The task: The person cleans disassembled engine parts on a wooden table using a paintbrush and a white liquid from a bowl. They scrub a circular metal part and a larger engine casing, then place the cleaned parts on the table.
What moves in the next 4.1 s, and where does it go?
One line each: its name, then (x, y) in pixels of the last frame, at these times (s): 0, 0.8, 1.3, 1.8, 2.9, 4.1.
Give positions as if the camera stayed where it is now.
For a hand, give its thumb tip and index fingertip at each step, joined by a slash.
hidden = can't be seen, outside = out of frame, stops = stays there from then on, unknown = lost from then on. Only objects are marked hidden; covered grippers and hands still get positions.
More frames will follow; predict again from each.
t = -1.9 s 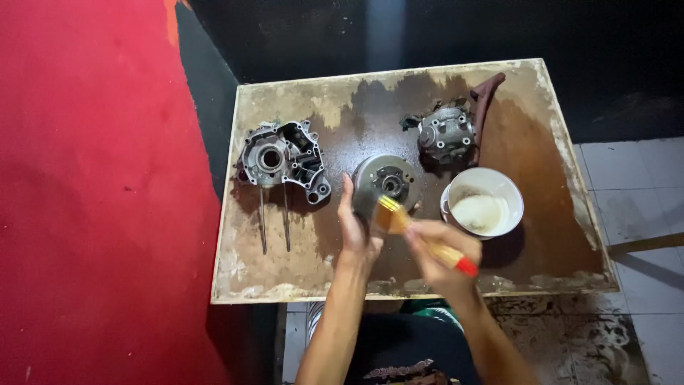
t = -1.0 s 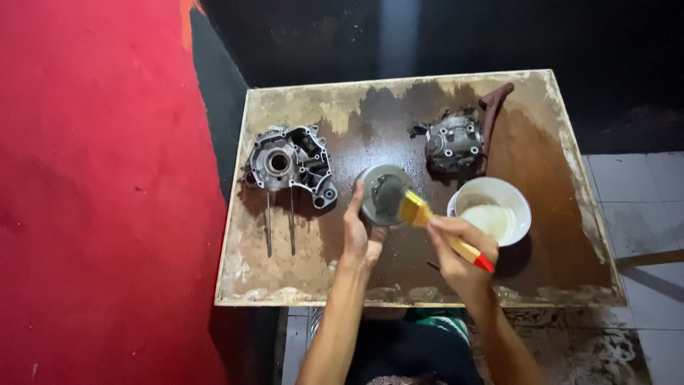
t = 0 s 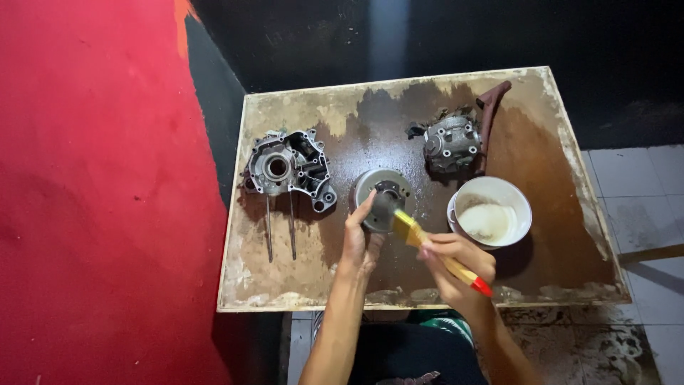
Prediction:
round metal flywheel: (383, 200) (387, 202) (381, 190) (380, 184) (385, 184) (377, 178)
paintbrush with red-tipped wooden handle: (431, 248) (445, 234) (458, 219) (435, 244) (434, 250) (444, 258)
left hand: (371, 198)/(379, 189) (373, 199)/(383, 188) (359, 184)/(374, 172) (350, 182)/(370, 174) (351, 180)/(373, 173) (352, 173)/(374, 160)
right hand: (426, 252)/(427, 246) (439, 236)/(442, 235) (452, 219)/(457, 215) (431, 244)/(435, 243) (435, 250)/(440, 252) (441, 256)/(449, 256)

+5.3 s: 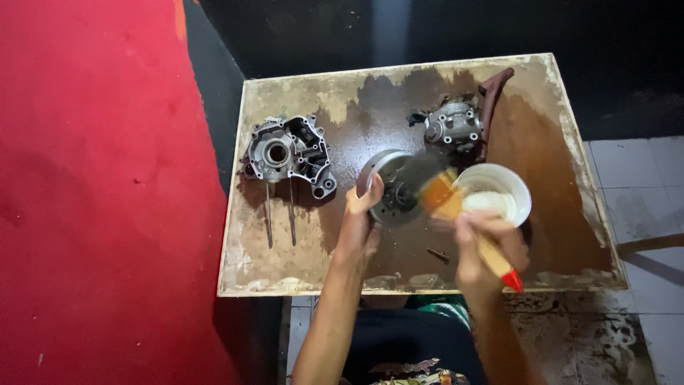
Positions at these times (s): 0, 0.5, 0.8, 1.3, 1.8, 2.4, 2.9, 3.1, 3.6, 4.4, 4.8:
round metal flywheel: (393, 188) (391, 179) (390, 177) (388, 181) (385, 175) (386, 188) (387, 204) (385, 204) (387, 203) (392, 207) (390, 209)
paintbrush with red-tipped wooden handle: (463, 219) (427, 247) (431, 243) (450, 219) (471, 201) (466, 217) (511, 207) (514, 199) (492, 199) (390, 214) (389, 216)
left hand: (373, 180)/(395, 178) (360, 168)/(381, 162) (362, 167)/(386, 156) (386, 187)/(393, 181) (394, 201)/(405, 183) (384, 210)/(403, 195) (385, 220)/(404, 210) (381, 220)/(401, 211) (401, 233)/(403, 209) (395, 233)/(363, 201) (396, 233)/(362, 201)
right hand: (466, 221)/(471, 224) (423, 247)/(428, 247) (427, 245)/(431, 244) (450, 222)/(455, 223) (469, 203)/(475, 204) (464, 212)/(467, 209) (509, 202)/(515, 203) (515, 194)/(521, 193) (489, 196)/(492, 195) (392, 208)/(392, 204) (388, 217)/(388, 217)

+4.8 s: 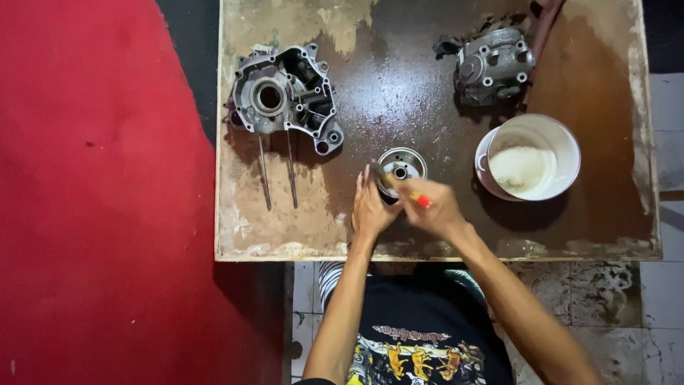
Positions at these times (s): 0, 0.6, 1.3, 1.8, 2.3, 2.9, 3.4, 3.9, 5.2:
round metal flywheel: (401, 172) (404, 169) (407, 171) (411, 171) (404, 166) (411, 160) (398, 174) (407, 174) (403, 167)
paintbrush with red-tipped wooden handle: (402, 187) (399, 195) (427, 182) (442, 183) (513, 163) (511, 177) (432, 252) (503, 196) (466, 228)
left hand: (407, 200)/(369, 162) (409, 197)/(375, 164) (416, 197)/(377, 161) (420, 199)/(404, 161) (419, 188)/(399, 185) (406, 207)/(391, 125) (350, 166)/(405, 138) (356, 162)/(404, 135) (350, 160)/(399, 137)
right hand: (401, 188)/(400, 188) (404, 192)/(404, 192) (422, 190)/(420, 186) (437, 179)/(441, 181) (516, 159)/(517, 159) (542, 183)/(537, 171) (443, 241)/(461, 236) (491, 212)/(492, 209) (469, 222)/(475, 223)

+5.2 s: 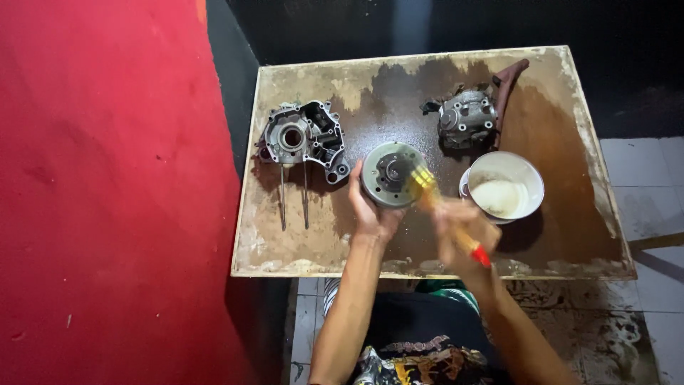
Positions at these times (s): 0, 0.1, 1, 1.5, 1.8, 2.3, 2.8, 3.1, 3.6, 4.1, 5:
paintbrush with red-tipped wooden handle: (441, 211) (437, 223) (458, 213) (450, 229) (452, 218) (474, 191) (457, 206) (463, 201) (440, 221) (454, 198) (461, 195)
left hand: (354, 166)/(390, 154) (355, 163)/(401, 151) (374, 164)/(382, 136) (348, 150)/(392, 134) (343, 154)/(385, 136) (348, 151)/(386, 132) (354, 149)/(388, 132) (357, 152)/(390, 134) (362, 149)/(389, 131) (363, 151)/(387, 127) (356, 152)/(386, 127)
right hand: (443, 206)/(447, 206) (443, 217)/(448, 215) (459, 207)/(462, 206) (455, 216)/(461, 213) (464, 211)/(471, 216) (476, 198)/(479, 203) (436, 234)/(441, 230) (456, 196)/(460, 194) (453, 206)/(454, 206) (455, 194)/(451, 192) (469, 194)/(471, 196)

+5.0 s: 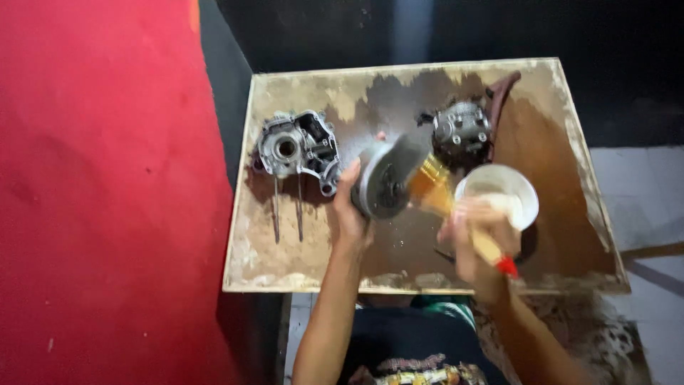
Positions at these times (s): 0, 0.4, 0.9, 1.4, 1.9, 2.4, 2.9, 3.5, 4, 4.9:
round metal flywheel: (385, 180) (383, 180) (382, 178) (380, 169) (375, 165) (377, 176) (388, 175) (384, 185) (385, 188) (394, 191)
paintbrush with red-tipped wooden handle: (454, 207) (461, 207) (436, 237) (449, 227) (462, 204) (465, 208) (433, 257) (445, 256) (456, 213) (450, 225)
left hand: (349, 164)/(379, 139) (346, 165)/(377, 140) (342, 159)/(373, 137) (333, 159)/(377, 141) (330, 158)/(376, 136) (334, 166)/(370, 146) (335, 161)/(392, 147) (340, 162)/(380, 141) (351, 170)/(387, 143) (354, 168)/(389, 148)
right hand: (462, 206)/(464, 209) (457, 206)/(458, 206) (452, 230)/(453, 234) (459, 228)/(459, 233) (457, 227)/(465, 223) (455, 219)/(461, 220) (445, 246)/(446, 247) (452, 246)/(461, 247) (460, 225)/(463, 229) (458, 235)/(462, 236)

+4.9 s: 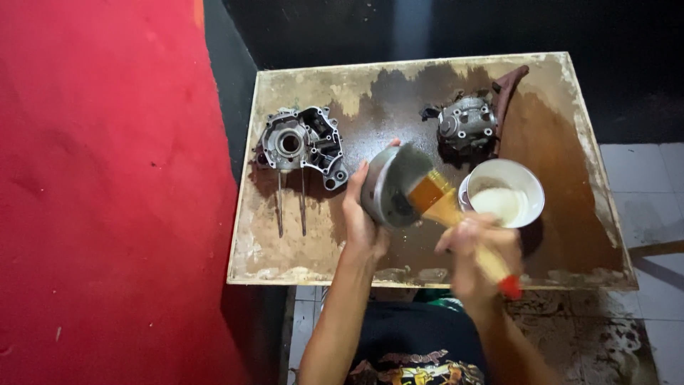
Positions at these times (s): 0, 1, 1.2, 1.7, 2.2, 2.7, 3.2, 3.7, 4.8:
round metal flywheel: (398, 187) (387, 185) (390, 183) (385, 179) (391, 179) (390, 185) (393, 186) (406, 195) (383, 179)
paintbrush with red-tipped wooden handle: (454, 221) (502, 237) (488, 237) (466, 251) (496, 236) (496, 226) (470, 257) (512, 225) (477, 233)
left hand: (358, 164)/(393, 143) (339, 159)/(385, 136) (343, 161)/(390, 132) (347, 162)/(385, 124) (357, 160)/(390, 120) (359, 166)/(391, 129) (363, 172)/(390, 128) (364, 177)/(409, 145) (353, 163)/(374, 154)
right hand: (463, 232)/(467, 233) (515, 251)/(515, 251) (498, 244)/(506, 244) (488, 265)/(483, 253) (518, 260)/(478, 243) (510, 244)/(494, 254) (493, 266)/(481, 262) (517, 247)/(510, 247) (496, 237)/(499, 235)

